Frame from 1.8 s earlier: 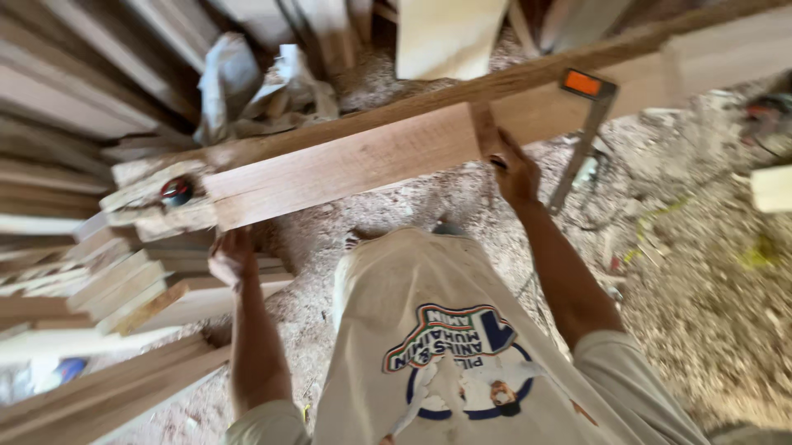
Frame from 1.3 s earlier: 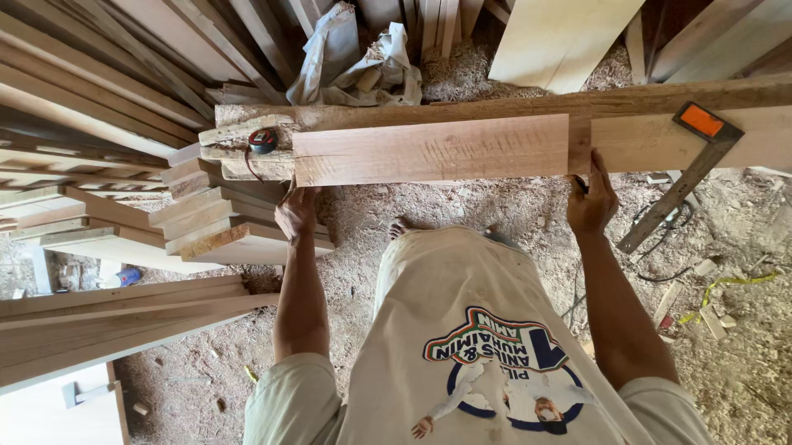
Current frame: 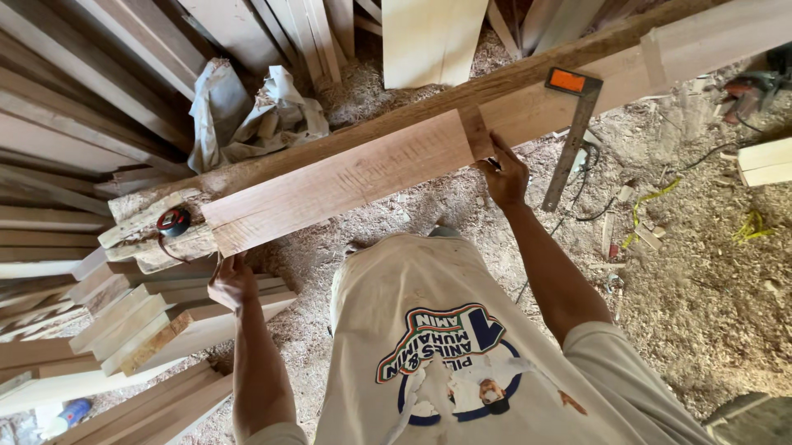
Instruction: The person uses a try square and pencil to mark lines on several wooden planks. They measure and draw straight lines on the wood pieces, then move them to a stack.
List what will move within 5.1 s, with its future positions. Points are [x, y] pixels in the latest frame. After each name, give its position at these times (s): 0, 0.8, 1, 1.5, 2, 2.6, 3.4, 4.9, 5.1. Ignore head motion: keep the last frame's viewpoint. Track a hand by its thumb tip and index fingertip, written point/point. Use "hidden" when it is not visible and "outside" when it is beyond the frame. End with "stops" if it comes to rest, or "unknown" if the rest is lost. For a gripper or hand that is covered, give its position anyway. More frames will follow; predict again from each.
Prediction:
pale plank with saw marks: [339, 182] [324, 163] stops
smooth pale plank: [725, 36] [725, 36] [725, 36] [725, 36] [725, 36] [725, 36] outside [233, 367] [231, 382]
dark pencil: [493, 163] [489, 174] [458, 237] [469, 259] [562, 281] [588, 279] [628, 276] [540, 300] [506, 279]
left hand: [235, 247]/[239, 252] [250, 262]/[237, 275] [349, 295]/[348, 296] [334, 265]/[333, 259] [431, 235]/[423, 239] [676, 160]/[652, 160] [775, 115]/[749, 61] [270, 359]/[231, 352] [260, 375]/[208, 377]
right hand: [478, 161]/[491, 137] [480, 178]/[503, 148] [454, 235]/[465, 220] [461, 265]/[465, 265] [552, 277]/[552, 282] [583, 324]/[574, 326] [622, 264]/[609, 265] [513, 300]/[506, 293] [503, 278]/[498, 262]

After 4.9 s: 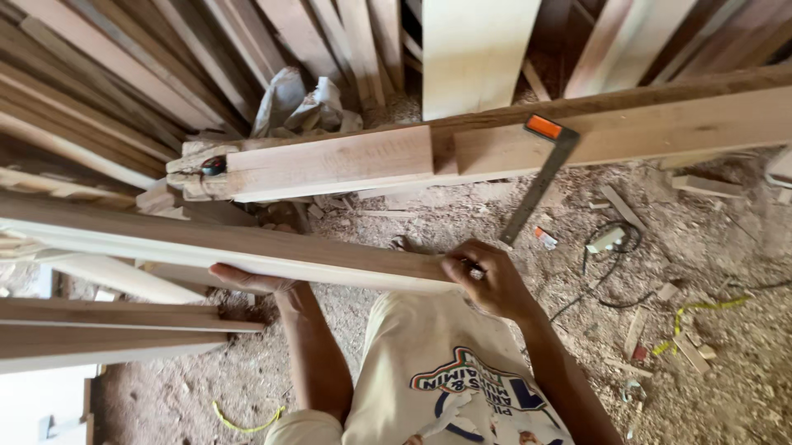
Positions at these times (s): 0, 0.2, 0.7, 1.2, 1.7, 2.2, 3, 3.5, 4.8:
smooth pale plank: [217, 247] [215, 261] [245, 250] [308, 218] [314, 194] [323, 176] stops
dark pencil: [474, 271] [456, 257] [433, 266] [436, 213] [440, 166] [445, 176] [451, 190] [449, 189] [446, 196]
left hand: [248, 273]/[221, 260] [236, 284]/[198, 270] [208, 264]/[239, 239] [255, 232]/[282, 210] [276, 210]/[303, 201] [235, 211]/[234, 212] [225, 213]/[197, 215] [248, 223]/[201, 212] [243, 217]/[200, 213]
right hand: [450, 264]/[448, 261] [453, 255]/[452, 242] [405, 294]/[406, 254] [432, 202]/[436, 209] [423, 162]/[431, 175] [489, 133]/[486, 137] [440, 190]/[451, 176] [436, 189]/[446, 174] [440, 190]/[447, 189]

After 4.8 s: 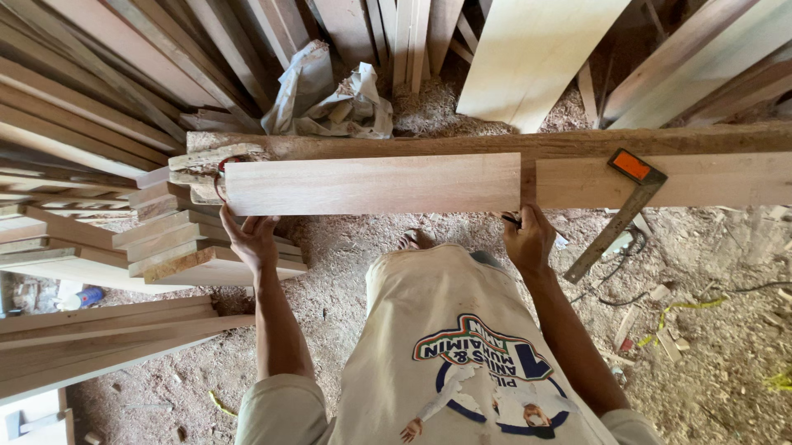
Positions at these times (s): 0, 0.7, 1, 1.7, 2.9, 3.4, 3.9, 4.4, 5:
smooth pale plank: [374, 184] [373, 183] [374, 182] [388, 168] stops
dark pencil: [511, 220] [510, 215] [512, 213] [502, 226] [661, 387] [734, 404] outside outside hidden
left hand: [270, 213]/[220, 205] [271, 218]/[219, 207] [270, 221]/[222, 208] [267, 226]/[211, 229] [566, 296]/[557, 282] outside/[790, 276] outside outside outside
right hand: [505, 212]/[514, 213] [500, 212]/[517, 211] [501, 211]/[518, 212] [490, 226]/[503, 227] [660, 380]/[654, 379] [734, 394]/[721, 393] outside outside outside

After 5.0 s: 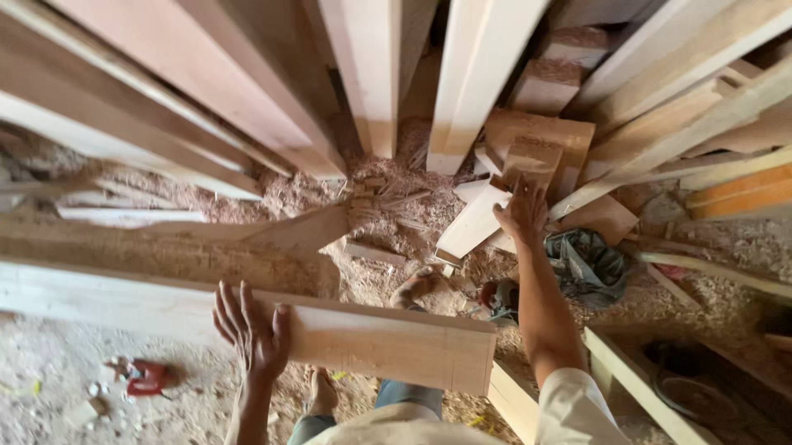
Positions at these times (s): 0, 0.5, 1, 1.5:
short wooden board: [476, 222] [561, 321] [293, 323] outside
left hand: [283, 308]/[242, 282] [300, 388]/[279, 378] outside outside
right hand: [494, 212]/[516, 181] [491, 297]/[502, 282] [296, 387]/[315, 365] outside

